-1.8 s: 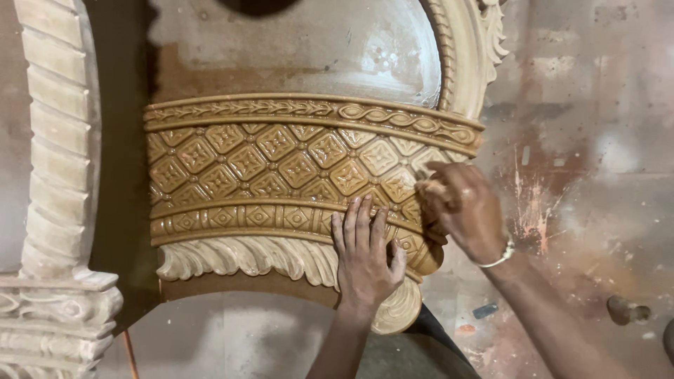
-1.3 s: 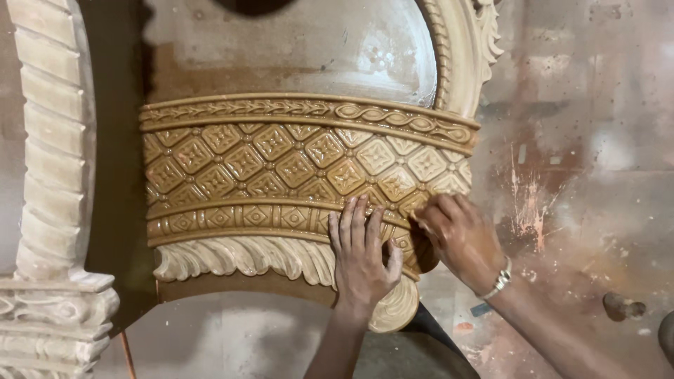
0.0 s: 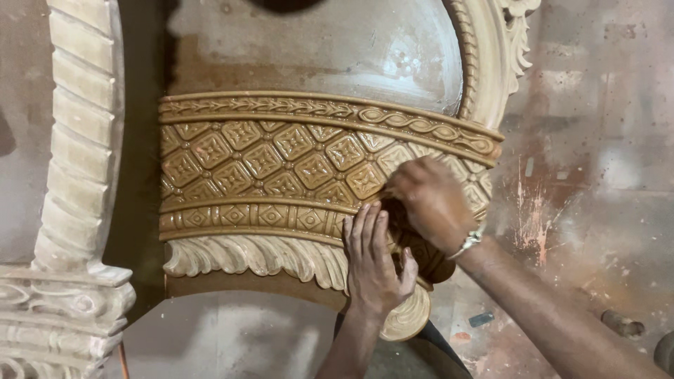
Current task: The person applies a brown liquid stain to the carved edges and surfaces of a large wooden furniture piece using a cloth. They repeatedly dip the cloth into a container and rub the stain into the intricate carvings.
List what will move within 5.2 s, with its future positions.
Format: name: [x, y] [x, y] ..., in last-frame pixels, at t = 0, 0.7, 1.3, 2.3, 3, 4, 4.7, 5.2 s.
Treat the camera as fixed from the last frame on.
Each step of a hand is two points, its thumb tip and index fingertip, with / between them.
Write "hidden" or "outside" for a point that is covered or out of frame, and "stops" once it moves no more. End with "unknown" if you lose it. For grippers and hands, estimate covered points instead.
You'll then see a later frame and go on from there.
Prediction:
orange stain-soaked cloth: hidden [418, 191] [420, 203] [422, 199] [388, 181] [400, 168] [405, 162] [388, 165]
left hand: [406, 250]/[383, 211] [371, 228]/[348, 195] [376, 222]/[353, 190] [370, 223]/[352, 190] [373, 226]/[350, 190] [373, 225]/[356, 191] [376, 232]/[359, 198] [376, 231]/[359, 196]
right hand: [411, 177]/[398, 173] [435, 180]/[430, 171] [435, 197]/[416, 192] [419, 211]/[412, 187] [395, 182]/[392, 164] [412, 159]/[394, 153] [405, 164]/[390, 150] [404, 165]/[394, 147]

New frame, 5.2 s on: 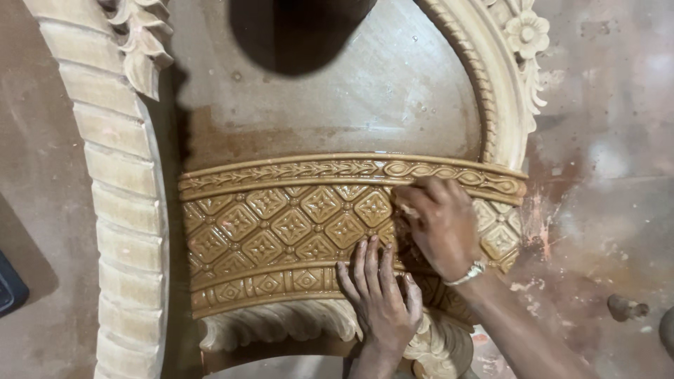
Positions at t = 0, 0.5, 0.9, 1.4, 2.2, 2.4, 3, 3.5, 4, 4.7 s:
orange stain-soaked cloth: [409, 208] [436, 206] [425, 214] [406, 242] [364, 262] [407, 246] [351, 257] [370, 246] [331, 238] [369, 223]
left hand: [406, 277]/[385, 246] [405, 275]/[385, 244] [404, 277]/[379, 247] [393, 283]/[364, 260] [341, 283]/[309, 265] [345, 284]/[313, 265] [328, 301]/[291, 274] [333, 297]/[297, 271] [335, 299]/[297, 272] [346, 290]/[313, 262]
right hand: [424, 207]/[414, 191] [431, 197]/[421, 189] [430, 218]/[417, 199] [422, 247]/[403, 232] [392, 263]/[366, 245] [435, 262]/[404, 240] [378, 251]/[352, 239] [382, 243]/[365, 228] [367, 239]/[340, 230] [371, 220]/[365, 213]

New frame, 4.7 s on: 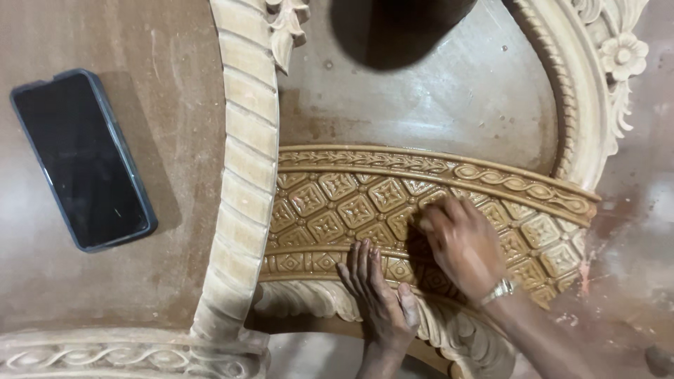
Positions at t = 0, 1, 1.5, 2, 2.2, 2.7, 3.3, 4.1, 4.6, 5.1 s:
orange stain-soaked cloth: [428, 222] [405, 180] [397, 173] [425, 189] [374, 185] [549, 205] [562, 215] [532, 141] [659, 183] outside
left hand: [402, 281]/[373, 249] [403, 278]/[377, 249] [404, 279]/[378, 249] [392, 284]/[360, 257] [398, 277]/[370, 249] [402, 278]/[378, 249] [400, 266]/[374, 235] [519, 179]/[485, 158] [614, 181]/[615, 169] outside
right hand: [431, 219]/[425, 212] [434, 191]/[420, 176] [418, 179]/[397, 166] [437, 191]/[422, 179] [401, 201]/[394, 169] [537, 214]/[547, 194] [566, 219]/[564, 197] [558, 146]/[520, 113] outside outside

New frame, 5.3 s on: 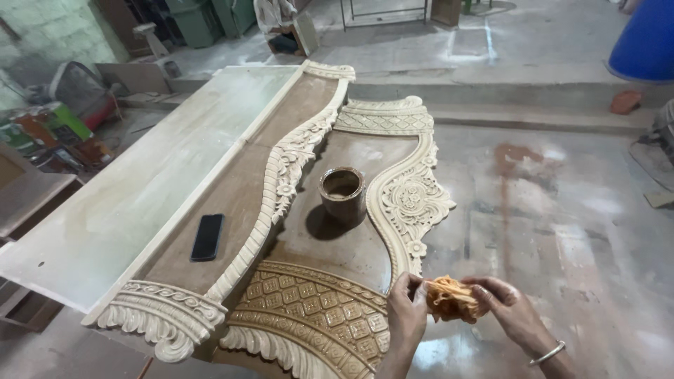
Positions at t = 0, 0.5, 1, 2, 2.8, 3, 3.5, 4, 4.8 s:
orange stain-soaked cloth: [452, 300] [503, 306] [457, 340] [412, 348] [372, 303] [372, 370] outside [458, 353] [427, 373]
left hand: [427, 283]/[425, 285] [473, 264]/[467, 261] [484, 269]/[480, 262] [334, 281]/[331, 274] [102, 303]/[104, 297] [115, 361]/[118, 354] outside [425, 339]/[431, 331] outside
right hand: [474, 292]/[466, 286] [508, 285]/[492, 277] [455, 314]/[447, 310] [476, 281]/[466, 279] [483, 264]/[447, 262] [461, 287]/[437, 277] [461, 308]/[430, 268] [485, 325]/[456, 307] [433, 340]/[420, 349]

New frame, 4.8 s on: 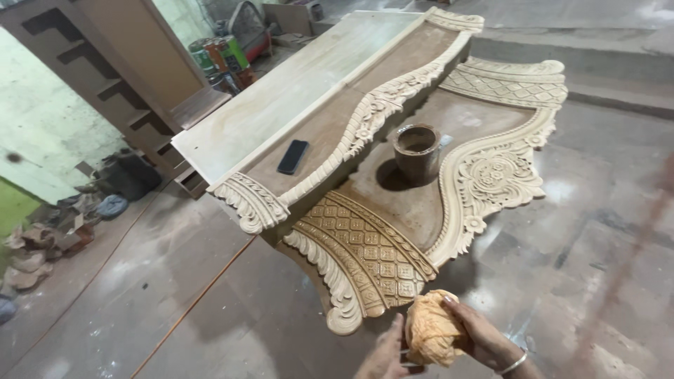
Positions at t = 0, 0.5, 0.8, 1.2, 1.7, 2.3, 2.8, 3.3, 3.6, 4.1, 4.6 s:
orange stain-soaked cloth: [435, 328] [452, 336] [452, 335] [445, 313] [440, 285] [437, 174] [428, 168] [440, 154] [440, 153] [435, 162] [457, 170]
left hand: [396, 317]/[409, 323] [436, 325]/[432, 310] [439, 330]/[438, 321] [424, 310]/[413, 296] [412, 290]/[404, 278] [409, 243]/[407, 242] [406, 237]/[406, 233] [395, 235]/[398, 233] [389, 240]/[397, 239] [390, 244]/[393, 242] [385, 267]/[384, 263]
right hand: [451, 303]/[437, 307] [457, 324]/[465, 285] [454, 320]/[447, 303] [450, 317]/[450, 294] [440, 282]/[438, 277] [438, 176]/[437, 174] [428, 168]/[429, 169] [432, 151]/[438, 154] [426, 152]/[427, 154] [429, 160]/[436, 162] [449, 163]/[453, 157]

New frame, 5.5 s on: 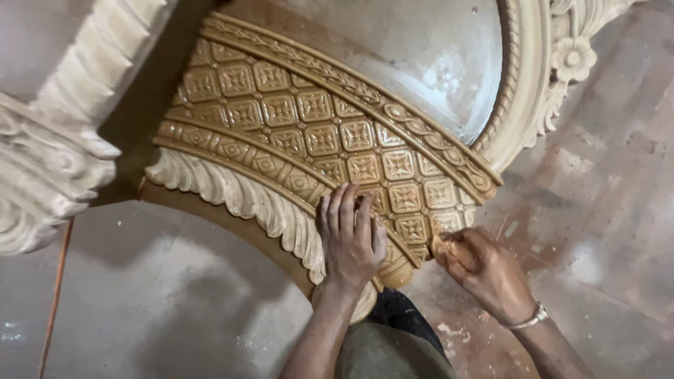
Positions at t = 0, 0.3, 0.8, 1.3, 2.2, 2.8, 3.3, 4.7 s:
orange stain-soaked cloth: [453, 254] [447, 227] [448, 226] [435, 221] [455, 240] [464, 230] [467, 224] [452, 185]
left hand: [376, 220]/[368, 192] [383, 222]/[371, 193] [393, 230]/[380, 200] [392, 232]/[381, 201] stops
right hand: [446, 248]/[447, 229] [457, 225]/[446, 212] [447, 227]/[442, 212] [449, 231]/[433, 205] [464, 234]/[464, 212] [459, 227]/[465, 217] [473, 228]/[469, 213] [450, 189]/[453, 173]

